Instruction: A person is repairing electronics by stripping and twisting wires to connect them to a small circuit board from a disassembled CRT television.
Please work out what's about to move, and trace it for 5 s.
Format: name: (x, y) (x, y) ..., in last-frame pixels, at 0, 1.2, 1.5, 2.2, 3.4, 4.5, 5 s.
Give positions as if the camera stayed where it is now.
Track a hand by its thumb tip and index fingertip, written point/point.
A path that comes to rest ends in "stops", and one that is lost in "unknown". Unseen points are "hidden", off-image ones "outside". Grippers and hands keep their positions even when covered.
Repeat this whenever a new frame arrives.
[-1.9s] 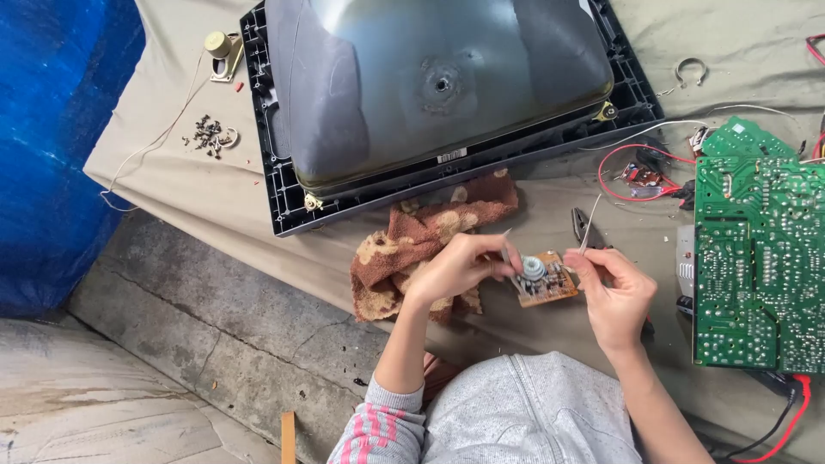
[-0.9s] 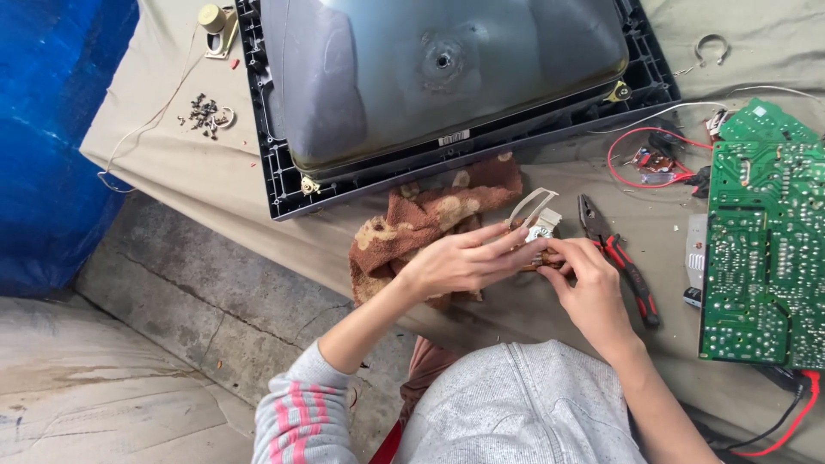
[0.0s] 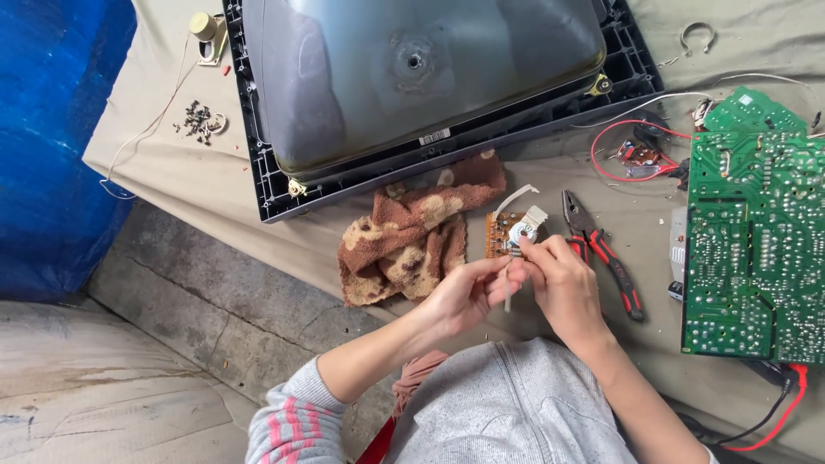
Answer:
small brown circuit board with ribbon wires: (514, 237) (515, 245) (517, 241) (514, 243) (509, 263) stops
left hand: (508, 261)/(520, 263) (499, 217)/(503, 182) (519, 214)/(518, 198) (507, 225)/(505, 197) (515, 229)/(504, 227) (511, 240)/(508, 233) (500, 230)/(508, 213)
right hand: (526, 263)/(521, 250) (515, 261)/(511, 254) (515, 262)/(512, 256) (511, 259)/(510, 254) (509, 247)/(517, 239) (528, 234)/(528, 238) (526, 237)/(525, 234)

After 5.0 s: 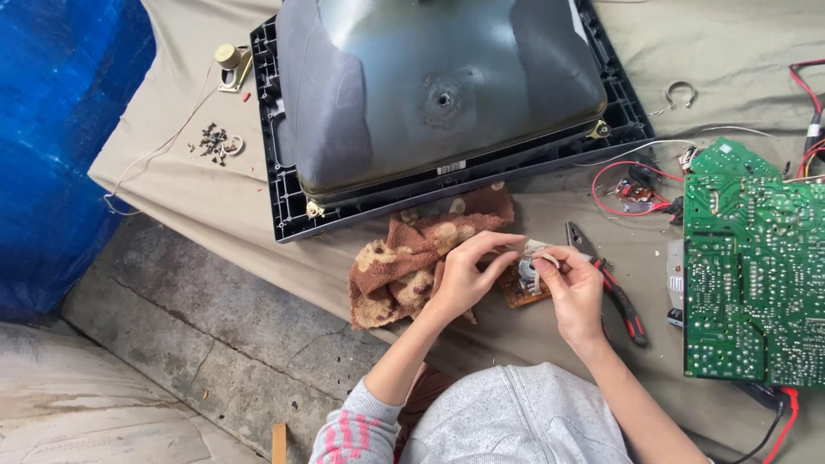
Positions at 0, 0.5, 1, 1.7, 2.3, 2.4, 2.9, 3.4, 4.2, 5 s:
left hand: (516, 249)/(524, 234) (553, 305)/(515, 238) (546, 294)/(516, 248) (553, 292)/(525, 251) (556, 295)/(522, 244) (555, 296)/(521, 245) (555, 293)/(522, 245) (556, 291)/(514, 238) (538, 288)/(517, 237) (545, 303)/(550, 281)
right hand: (536, 259)/(535, 256) (549, 259)/(533, 250) (546, 259)/(541, 261) (554, 258)/(555, 248) (542, 239)/(542, 225) (544, 238)/(542, 224) (562, 232)/(560, 216) (549, 241)/(546, 229) (547, 243)/(541, 230) (545, 248)/(542, 239)

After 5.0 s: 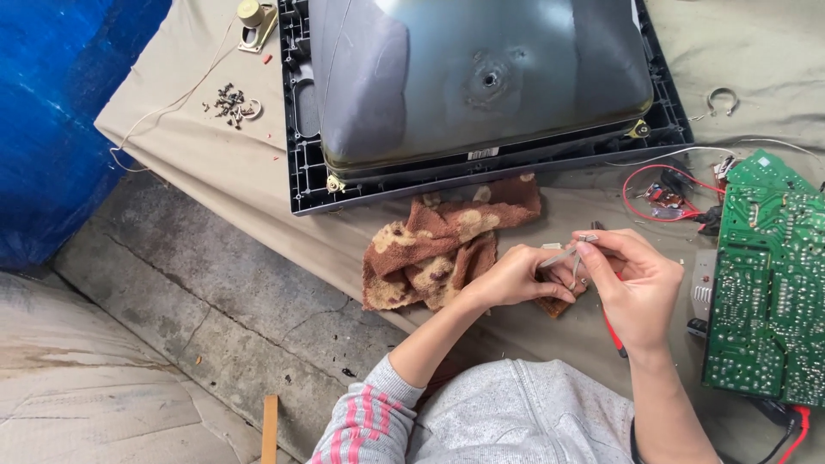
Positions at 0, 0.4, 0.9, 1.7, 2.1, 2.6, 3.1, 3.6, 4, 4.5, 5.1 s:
left hand: (573, 302)/(580, 280) (573, 295)/(568, 292) (575, 297)/(563, 293) (576, 294)/(577, 289) (577, 296)/(577, 287) (576, 299)/(582, 260) (580, 310)/(595, 249) (579, 282)/(592, 265) (574, 280)/(585, 268) (579, 272)/(581, 245) (600, 273)/(589, 242)
right hand: (584, 246)/(582, 237) (588, 244)/(587, 235) (591, 245)/(591, 234) (591, 255)/(584, 245) (592, 263)/(607, 236) (585, 266)/(605, 247) (591, 271)/(614, 253) (587, 272)/(618, 265) (596, 275)/(613, 264) (546, 291)/(565, 275) (546, 298)/(570, 283)

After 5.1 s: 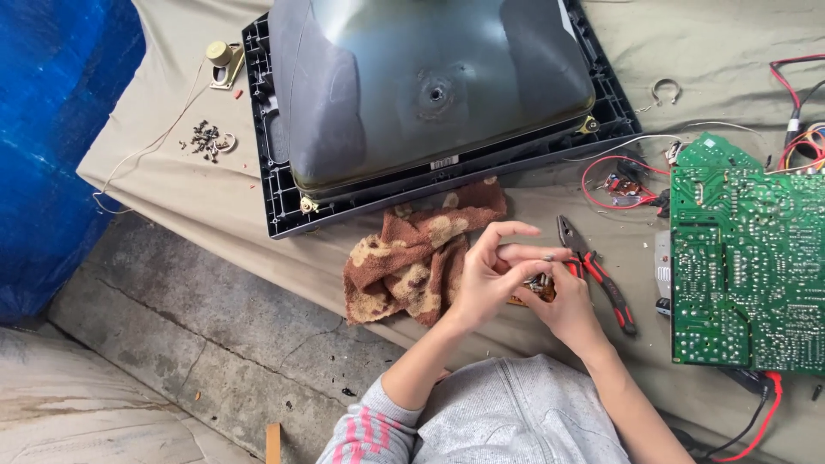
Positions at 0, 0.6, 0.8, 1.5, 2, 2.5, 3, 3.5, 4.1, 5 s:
left hand: (552, 263)/(540, 234) (513, 287)/(512, 277) (513, 276)/(515, 269) (519, 279)/(515, 274) (519, 281)/(517, 275) (522, 280)/(523, 276) (527, 284)/(528, 277) (531, 292)/(532, 266) (551, 301)/(544, 292) (557, 301)/(557, 269)
right hand: (518, 294)/(540, 277) (556, 289)/(554, 280) (555, 287)/(546, 283) (540, 276)/(532, 283) (540, 275)/(533, 277) (535, 277)/(528, 275) (541, 279)/(535, 276) (537, 278)/(535, 277) (540, 278)/(545, 275) (552, 262)/(554, 271)

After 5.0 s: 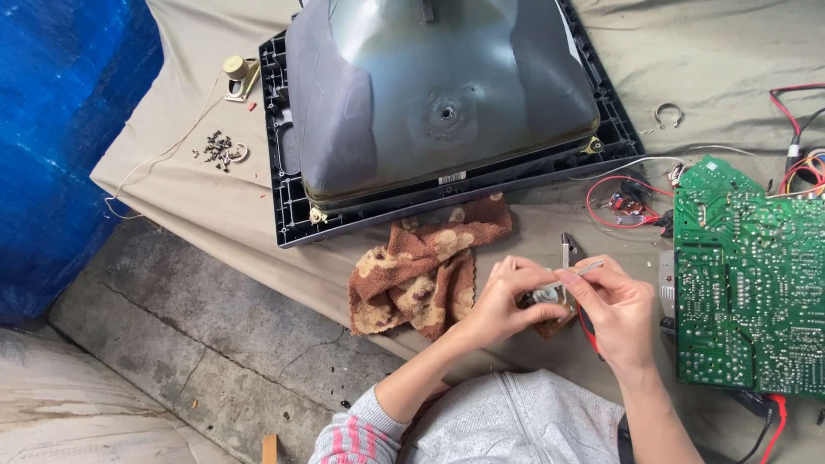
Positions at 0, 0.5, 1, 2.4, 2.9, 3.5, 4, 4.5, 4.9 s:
small brown circuit board with ribbon wires: (547, 307) (547, 314) (544, 315) (470, 335) (470, 341) (471, 350) (476, 350) hidden hidden
red and black pliers: (581, 276) (581, 276) (581, 276) (581, 305) (561, 318) (557, 325) (555, 323) (556, 322) (554, 331)
left hand: (566, 314)/(566, 282) (567, 278)/(569, 268) (569, 275)/(569, 270) (520, 282)/(524, 291) (529, 290)/(525, 297) (534, 295)/(527, 307) (535, 298)/(523, 310) (536, 299)/(524, 311) (538, 308)/(529, 321)
right hand: (561, 276)/(563, 284) (552, 283)/(553, 292) (541, 287)/(543, 298) (625, 361)/(577, 320) (608, 388)/(555, 339) (595, 396)/(552, 337) (584, 392)/(549, 338) (573, 379)/(551, 346) (565, 377)/(541, 346)

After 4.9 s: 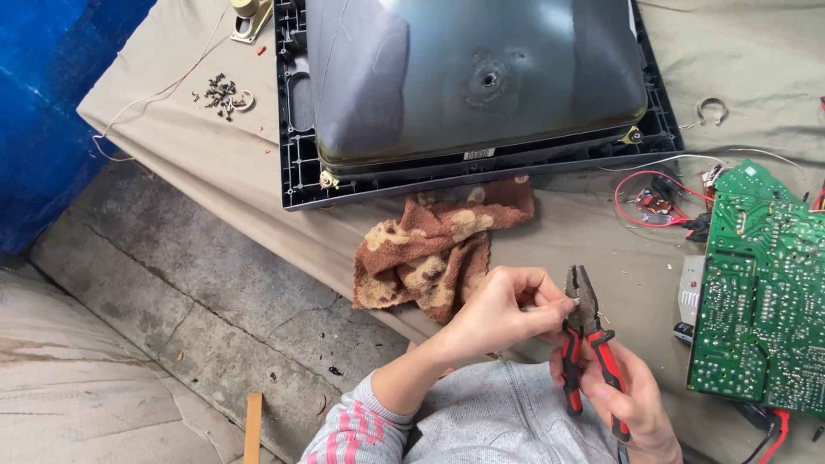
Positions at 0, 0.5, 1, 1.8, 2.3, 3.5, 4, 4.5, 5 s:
small brown circuit board with ribbon wires: hidden hidden hidden (493, 330) (522, 303) (528, 344) (607, 360) (611, 336) (636, 376)
red and black pliers: (586, 330) (580, 335) (578, 333) (583, 323) (659, 321) (638, 238) stops
brown spotted towel: (432, 245) (432, 245) (432, 245) (432, 245) (432, 245) (432, 245) (444, 244) (521, 250) (553, 275)
left hand: (572, 304)/(560, 317) (564, 314)/(554, 326) (558, 309)/(552, 318) (556, 304)/(557, 310) (553, 250)/(537, 263) (557, 287)/(538, 304) (486, 268)/(462, 208) (563, 243)/(582, 215) (615, 310)/(632, 313)
right hand: (584, 376)/(559, 341) (575, 368)/(554, 348) (570, 356)/(551, 358) (579, 342)/(555, 343) (664, 395)/(610, 317) (501, 356)/(524, 280) (603, 291)/(625, 283) (649, 278)/(665, 277) (676, 301)/(670, 293)

